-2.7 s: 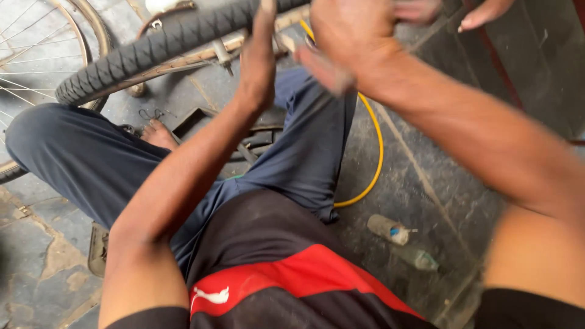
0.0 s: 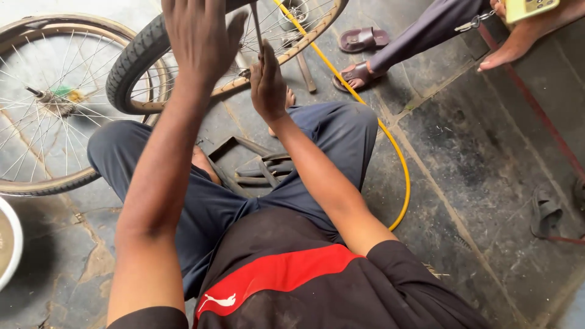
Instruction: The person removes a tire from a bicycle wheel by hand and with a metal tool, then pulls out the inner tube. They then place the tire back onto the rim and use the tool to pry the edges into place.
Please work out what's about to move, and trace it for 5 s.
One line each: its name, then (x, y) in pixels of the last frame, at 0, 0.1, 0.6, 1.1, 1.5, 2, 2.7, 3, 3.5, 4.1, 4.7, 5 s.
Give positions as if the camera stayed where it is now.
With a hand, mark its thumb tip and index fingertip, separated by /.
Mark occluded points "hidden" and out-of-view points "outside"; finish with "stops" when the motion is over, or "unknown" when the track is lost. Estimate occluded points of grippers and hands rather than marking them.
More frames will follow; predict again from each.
bicycle wheel with black tire: (233, 32) (234, 29) (211, 46) (217, 53) (222, 64) (205, 31) (203, 42) (197, 44) (209, 55) (201, 37) (207, 31) (213, 34)
red-handled screwdriver: outside outside outside outside (335, 4) outside (255, 86) (280, 79) (247, 54) (238, 24) (231, 25) (230, 24)
metal tire lever: (259, 35) (258, 38) (245, 34) (251, 49) (259, 58) (253, 3) (226, 11) (225, 22) (232, 18) (225, 13) stops
left hand: (238, 18)/outside (260, 45)/(246, 21) (260, 36)/outside (261, 27)/(256, 15) (271, 38)/(266, 37) outside outside/(232, 3) outside/(229, 11) (244, 19)/(241, 26) outside (228, 37)/(215, 5) outside
right hand: (256, 67)/(268, 45) (259, 67)/(269, 46) (248, 72)/(258, 49) (276, 55)/(284, 33) (343, 10)/(351, 0) outside (251, 88)/(257, 100) (274, 67)/(272, 84) (244, 82)/(239, 63) (238, 61)/(247, 35) (232, 48)/(237, 35) (231, 51)/(238, 46)

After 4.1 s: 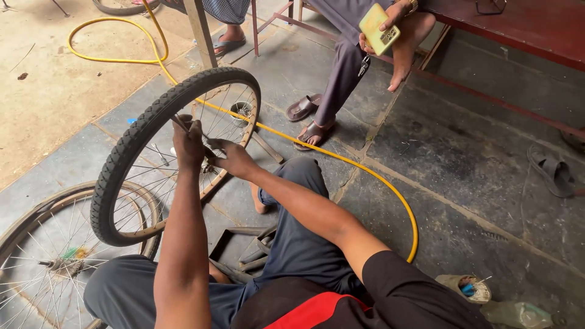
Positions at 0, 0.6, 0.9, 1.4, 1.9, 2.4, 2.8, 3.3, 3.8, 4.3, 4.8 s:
bicycle wheel with black tire: (178, 157) (178, 152) (181, 153) (181, 174) (182, 165) (193, 135) (191, 150) (187, 158) (182, 154) (187, 158) (180, 152)
red-handled screwdriver: (203, 137) (197, 140) (197, 140) (219, 146) (234, 117) (272, 80) (242, 81) (230, 91) (229, 109) (237, 96) (233, 109)
metal tire lever: (190, 134) (188, 134) (188, 134) (216, 124) (248, 112) (242, 82) (237, 54) (204, 67) (245, 103) (235, 86) (233, 109)
left hand: (196, 122)/(189, 117) (192, 150)/(175, 135) (164, 134)/(138, 136) (167, 148)/(144, 157) (174, 128)/(150, 135) (181, 103)/(160, 123) (174, 128)/(150, 137) (184, 137)/(162, 144) (162, 126)/(139, 134) (201, 108)/(173, 112) (191, 112)/(174, 116)
right hand: (211, 162)/(212, 141) (202, 155)/(204, 145) (202, 157)/(208, 151) (251, 158)/(236, 151) (262, 120)/(263, 107) (292, 85)/(286, 74) (259, 72)/(253, 73) (235, 79)/(240, 74) (246, 118)/(246, 110) (251, 103)/(245, 95) (228, 107)/(224, 105)

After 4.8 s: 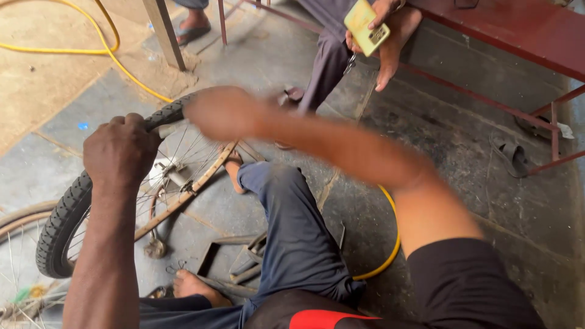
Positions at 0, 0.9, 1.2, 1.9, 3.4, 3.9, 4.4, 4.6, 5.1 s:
bicycle wheel with black tire: (151, 178) (157, 188) (157, 183) (165, 191) (183, 193) (172, 205) (173, 197) stops
red-handled screwdriver: (210, 124) (202, 145) (203, 140) (230, 137) (225, 144) stops
metal tire lever: (210, 123) (207, 163) (211, 157) (241, 147) (275, 131) (258, 266) (211, 210) (190, 196) (186, 183)
left hand: (160, 130)/(138, 136) (167, 128)/(138, 135) (169, 126)/(137, 134) (183, 132)/(153, 143) (173, 187)/(146, 195) (148, 228)/(119, 250) (157, 209)/(124, 225) (155, 209)/(125, 225) (161, 208)/(129, 227)
right hand: (206, 123)/(200, 121) (212, 162)/(200, 137) (213, 161)/(205, 133) (246, 155)/(235, 136) (260, 129)/(251, 137) (266, 272)/(257, 268) (242, 215)/(224, 203) (226, 196)/(210, 187) (198, 173)/(191, 165)

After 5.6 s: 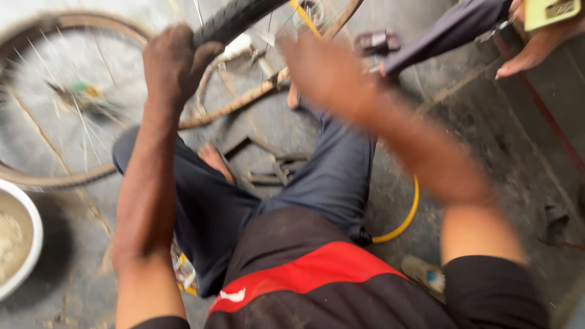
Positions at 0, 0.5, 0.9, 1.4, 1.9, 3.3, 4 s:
bicycle wheel with black tire: (251, 50) (249, 21) (272, 41) (253, 46) (249, 46) (249, 32) (240, 20)
metal tire lever: (274, 42) (268, 44) (263, 46) (261, 49) (256, 36) (261, 14) outside
left hand: (220, 50)/(188, 52) (209, 39)/(176, 45) (238, 40)/(205, 19) (262, 85)/(247, 65) (277, 52)/(234, 33) (267, 29)/(253, 30) outside
right hand: (300, 61)/(295, 48) (280, 56)/(278, 39) (263, 65)/(270, 46) (259, 69)/(269, 50) (260, 69)/(270, 48) outside outside

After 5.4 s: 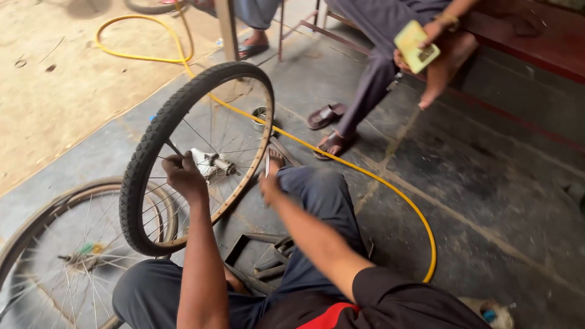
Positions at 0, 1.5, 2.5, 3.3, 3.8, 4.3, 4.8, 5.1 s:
bicycle wheel with black tire: (198, 158) (212, 171) (206, 161) (206, 160) (210, 157) (209, 158) (204, 167) (200, 170)
red-handled screwdriver: (267, 172) (279, 218) stops
metal tire lever: (175, 151) (197, 187) (237, 157) (251, 195) (240, 215) (245, 204) (246, 208) (254, 200)
left hand: (187, 155)/(184, 160) (231, 111)/(212, 127) (219, 100)/(199, 119) (226, 91)/(200, 102) (222, 72)/(205, 61) (172, 168)/(151, 167) (155, 187)/(134, 199) (181, 138)/(155, 154)
right hand: (256, 176)/(262, 178) (194, 190)/(197, 188) (250, 152)/(249, 151) (261, 203)/(263, 196) (249, 222)/(255, 221) (254, 214)/(262, 213) (251, 215)/(259, 212) (258, 208)/(261, 204)

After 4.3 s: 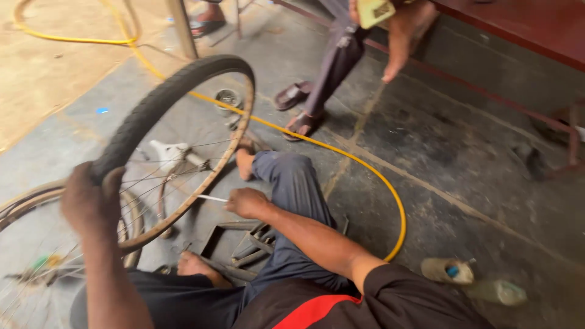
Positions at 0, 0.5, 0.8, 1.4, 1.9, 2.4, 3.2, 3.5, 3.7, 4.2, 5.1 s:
bicycle wheel with black tire: (172, 155) (168, 166) (163, 169) (160, 173) (164, 171) (152, 184) (141, 174) (141, 175) (153, 181) (157, 184) (157, 176)
metal tire lever: (218, 199) (219, 203) (226, 194) (211, 118) (204, 120) (178, 114) (164, 114) (159, 118) (171, 130) (181, 206) (154, 128)
left hand: (131, 170)/(106, 170) (114, 192)/(91, 207) (137, 136)/(108, 157) (143, 138)/(112, 157) (152, 135)/(121, 156) (159, 137)/(129, 151) (147, 124)/(122, 134) (141, 119)/(118, 133) (144, 128)/(118, 141) (139, 140)/(111, 153) (132, 155)/(108, 170)
right hand: (228, 208)/(237, 206) (225, 210)/(233, 206) (232, 201)/(235, 197) (238, 135)/(233, 121) (231, 123)/(234, 114) (197, 115)/(207, 96) (185, 111)/(189, 110) (181, 129)/(179, 122) (191, 147)/(189, 133) (186, 228)/(184, 220) (173, 126)/(179, 118)

